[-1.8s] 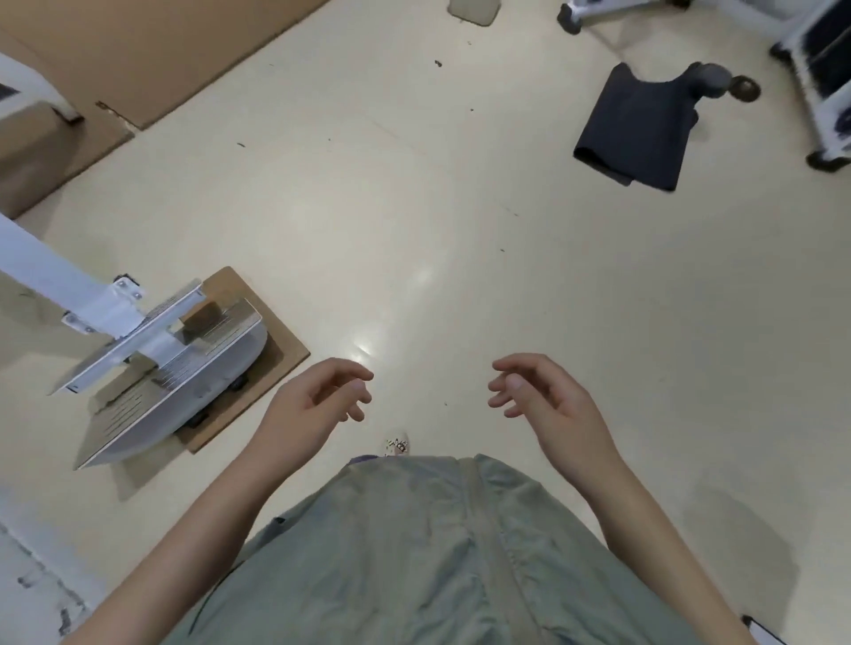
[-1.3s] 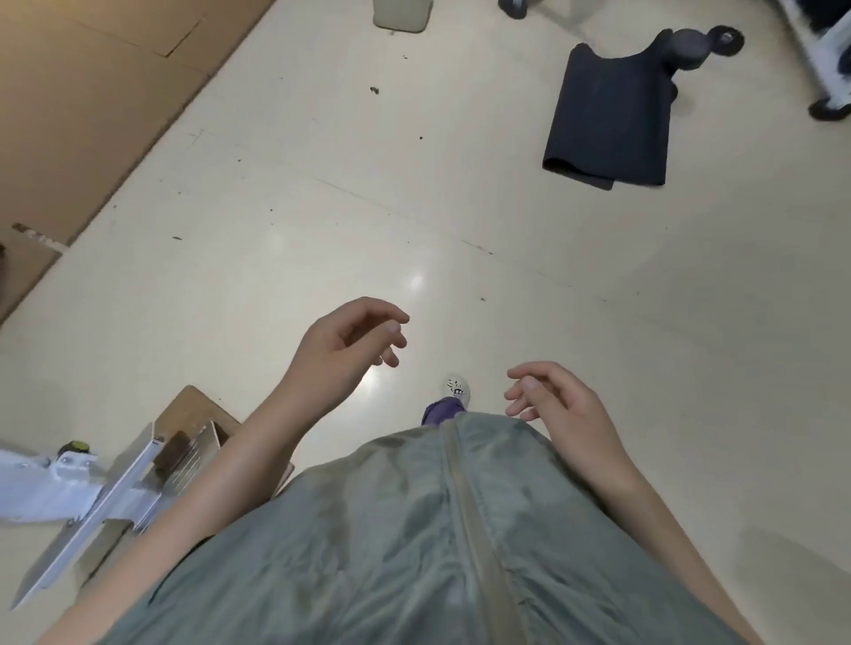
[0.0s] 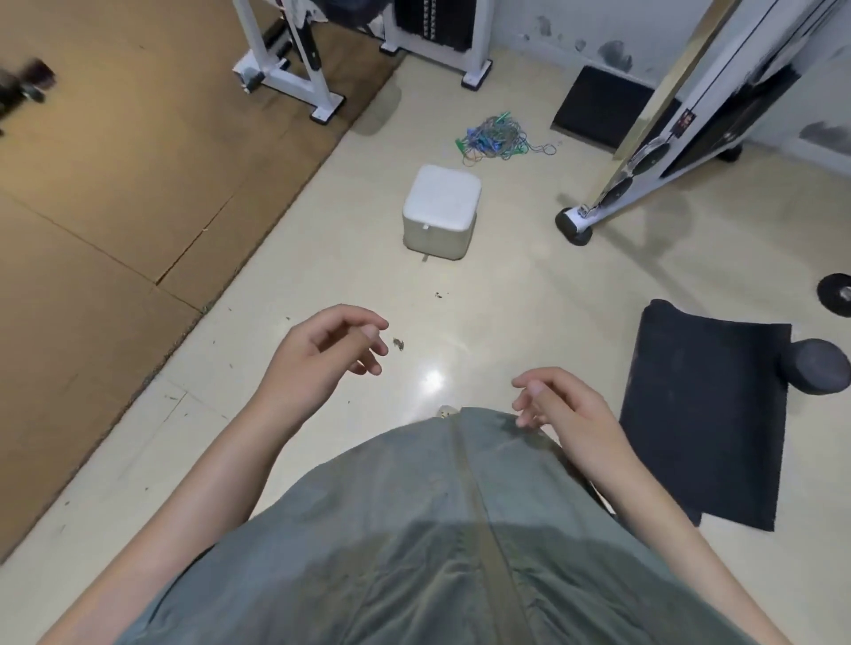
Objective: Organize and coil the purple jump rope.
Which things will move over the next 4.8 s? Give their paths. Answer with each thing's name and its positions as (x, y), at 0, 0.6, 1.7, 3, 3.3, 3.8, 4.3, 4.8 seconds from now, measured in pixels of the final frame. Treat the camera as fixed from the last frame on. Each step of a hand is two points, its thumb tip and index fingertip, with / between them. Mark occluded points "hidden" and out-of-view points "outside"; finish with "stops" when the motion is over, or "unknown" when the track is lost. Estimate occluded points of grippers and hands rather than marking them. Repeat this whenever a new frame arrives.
purple striped jump rope with blue handles: (493, 140) (493, 140) (493, 140) (493, 140) (493, 140) (496, 134) (494, 147) (516, 59)
tangle of green and blue jump ropes: (497, 137) (497, 137) (497, 137) (497, 137) (497, 137) (497, 137) (496, 129) (497, 64)
left hand: (368, 327)/(385, 329) (365, 23)/(376, 15) outside (492, 31)/(490, 33) (491, 22)/(491, 26) (497, 91)/(497, 92) (502, 113)/(502, 109) (520, 42)/(524, 32)
right hand: (529, 384)/(513, 387) outside/(456, 0) outside (518, 46)/(516, 51) (521, 28)/(518, 32) (518, 100)/(520, 101) (512, 116)/(519, 115) (518, 22)/(522, 29)

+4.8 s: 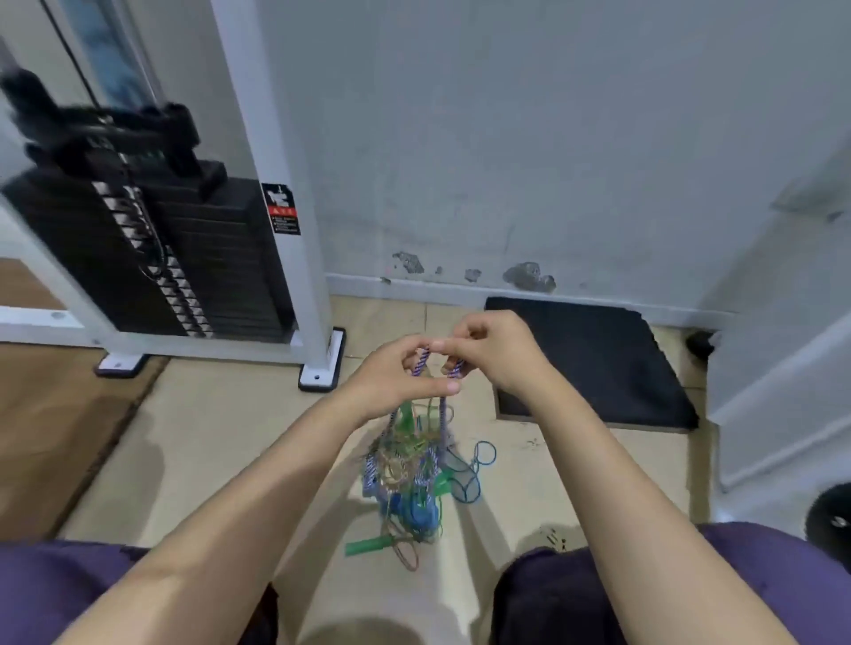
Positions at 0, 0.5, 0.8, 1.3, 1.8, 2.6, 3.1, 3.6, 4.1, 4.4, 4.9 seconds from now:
purple striped jump rope with blue handles: (432, 392) (415, 323) (396, 354) (401, 367) (415, 349) (413, 369) (410, 359) (391, 364) (406, 352) (409, 350) (411, 346)
tangle of green and blue jump ropes: (415, 479) (417, 577) (392, 520) (379, 498) (387, 500) (386, 490) (389, 483) (395, 494) (425, 462) (420, 463) (406, 454)
left hand: (455, 390)/(450, 354) (442, 335)/(390, 351) (388, 348)/(358, 376) (417, 357)/(410, 379) (405, 346)/(382, 378) (423, 375)/(406, 399) (403, 391)/(394, 394) (403, 334)/(397, 341) (424, 387)/(418, 367) (423, 359)/(410, 374) (392, 341)/(388, 363)
right hand: (431, 346)/(449, 357) (506, 214)/(519, 245) (488, 308)/(506, 323) (421, 378)/(426, 381) (461, 343)/(466, 348) (425, 358)/(437, 378) (468, 296)/(484, 335) (419, 399)/(423, 393) (442, 339)/(434, 339) (447, 327)/(440, 335) (492, 300)/(481, 310)

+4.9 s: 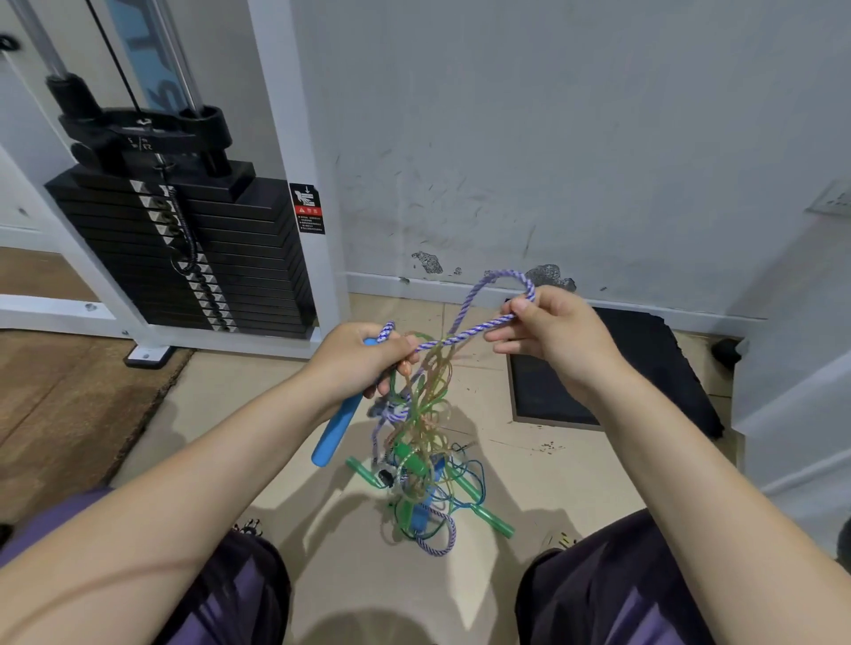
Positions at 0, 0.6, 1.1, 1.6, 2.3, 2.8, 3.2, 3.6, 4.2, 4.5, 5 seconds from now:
purple striped jump rope with blue handles: (432, 346) (433, 383) (416, 387) (423, 399) (431, 379) (408, 375) (431, 393) (432, 382) (438, 381) (436, 383) (431, 391)
tangle of green and blue jump ropes: (428, 452) (415, 493) (399, 486) (403, 496) (399, 505) (400, 508) (396, 511) (404, 501) (407, 499) (407, 500) (395, 496)
left hand: (416, 340)/(411, 362) (447, 403)/(436, 407) (423, 379)/(415, 391) (434, 385)/(418, 397) (440, 392)/(429, 401) (401, 388)/(389, 400) (433, 404)/(420, 414) (442, 391)/(424, 399) (443, 395)/(419, 401) (436, 421)/(432, 418) (446, 405)/(436, 399)
right hand: (516, 302)/(506, 311) (456, 317)/(457, 331) (477, 313)/(505, 334) (426, 402)/(433, 392) (445, 361)/(460, 380) (487, 312)/(494, 351) (446, 356)/(456, 371) (451, 346)/(463, 377) (454, 342)/(468, 380) (465, 329)/(476, 361) (429, 380)/(448, 410)

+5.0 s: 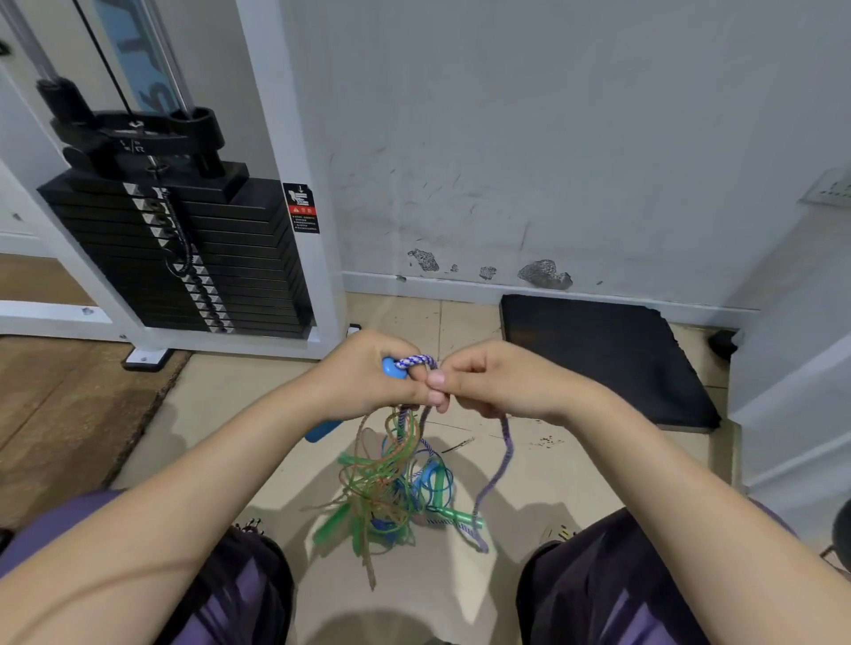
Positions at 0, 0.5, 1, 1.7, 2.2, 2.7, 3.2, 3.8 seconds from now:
purple striped jump rope with blue handles: (425, 386) (447, 386) (425, 377) (399, 379) (424, 380) (422, 387) (428, 377) (428, 374)
tangle of green and blue jump ropes: (392, 489) (421, 486) (409, 491) (391, 505) (409, 487) (400, 488) (416, 455) (423, 446)
left hand: (441, 399)/(431, 394) (430, 398)/(435, 384) (424, 389)/(414, 393) (394, 417)/(383, 419) (431, 415)/(429, 410) (437, 410)/(412, 408) (406, 402)/(405, 391) (434, 392)/(426, 382)
right hand: (424, 375)/(443, 404) (476, 310)/(472, 337) (475, 315)/(470, 339) (480, 299)/(480, 323) (441, 342)/(446, 362) (426, 375)/(444, 403) (482, 303)/(473, 319) (483, 298)/(478, 317)

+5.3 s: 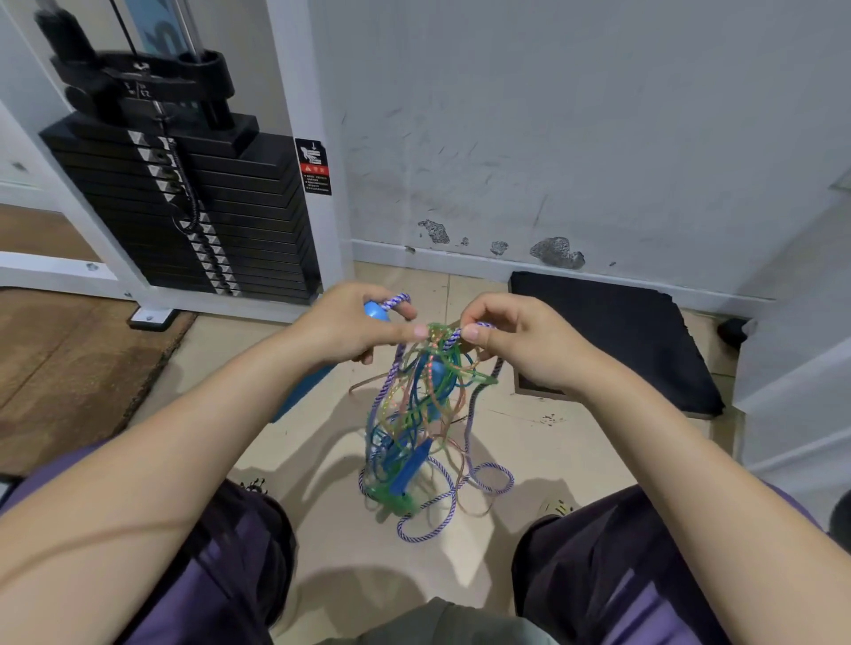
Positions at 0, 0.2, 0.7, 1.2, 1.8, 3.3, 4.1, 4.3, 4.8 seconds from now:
purple striped jump rope with blue handles: (432, 386) (450, 407) (440, 374) (446, 361) (440, 366) (426, 352) (437, 392) (435, 380) (435, 373)
tangle of green and blue jump ropes: (419, 412) (440, 420) (426, 407) (414, 400) (420, 403) (408, 399) (415, 449) (411, 430) (416, 422)
left hand: (426, 332)/(411, 322) (383, 280)/(355, 310) (446, 364)/(438, 337) (432, 335)/(423, 334) (429, 293)/(405, 287) (409, 323)/(401, 330) (434, 383)/(428, 379) (434, 359)/(426, 360) (430, 346)/(416, 357)
right hand: (463, 334)/(464, 337) (488, 332)/(491, 339) (476, 304)/(476, 310) (498, 299)/(499, 307) (474, 314)/(471, 318) (475, 330)/(479, 332) (475, 344)/(461, 348) (449, 377)/(454, 354) (439, 352)/(472, 358)

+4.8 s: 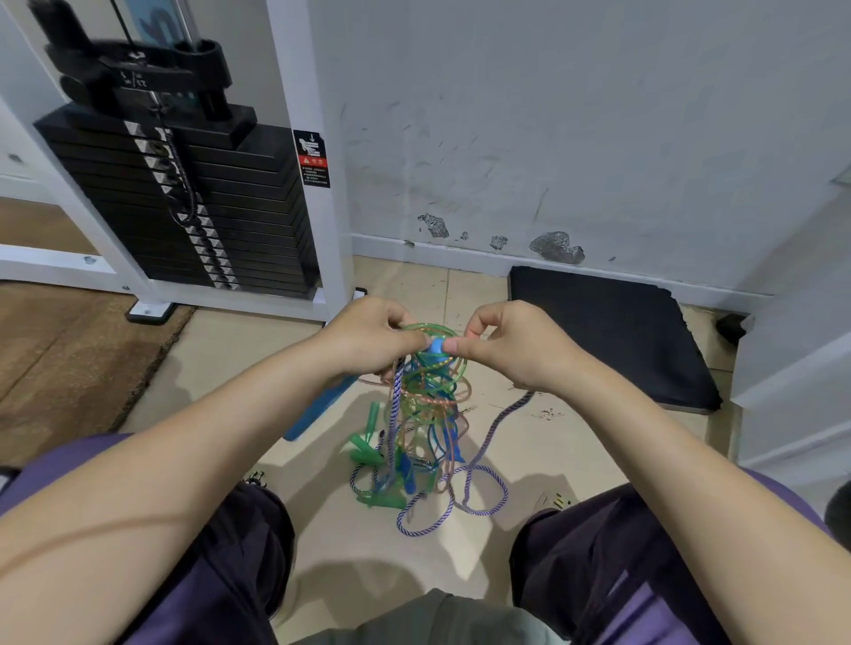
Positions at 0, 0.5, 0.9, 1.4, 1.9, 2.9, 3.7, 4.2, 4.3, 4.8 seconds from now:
left hand: (429, 339)/(415, 350) (443, 365)/(420, 342) (453, 347)/(455, 347) (459, 306)/(444, 332) (444, 305)/(434, 331) (451, 301)/(443, 321) (444, 307)/(427, 296) (456, 355)/(467, 321) (453, 344)/(468, 307) (444, 352)/(466, 319)
right hand: (437, 344)/(471, 351) (446, 331)/(468, 352) (459, 315)/(465, 332) (455, 334)/(456, 320) (453, 333)/(459, 314) (448, 323)/(447, 307) (434, 347)/(452, 325) (456, 318)/(467, 324) (454, 341)/(467, 324) (448, 343)/(461, 326)

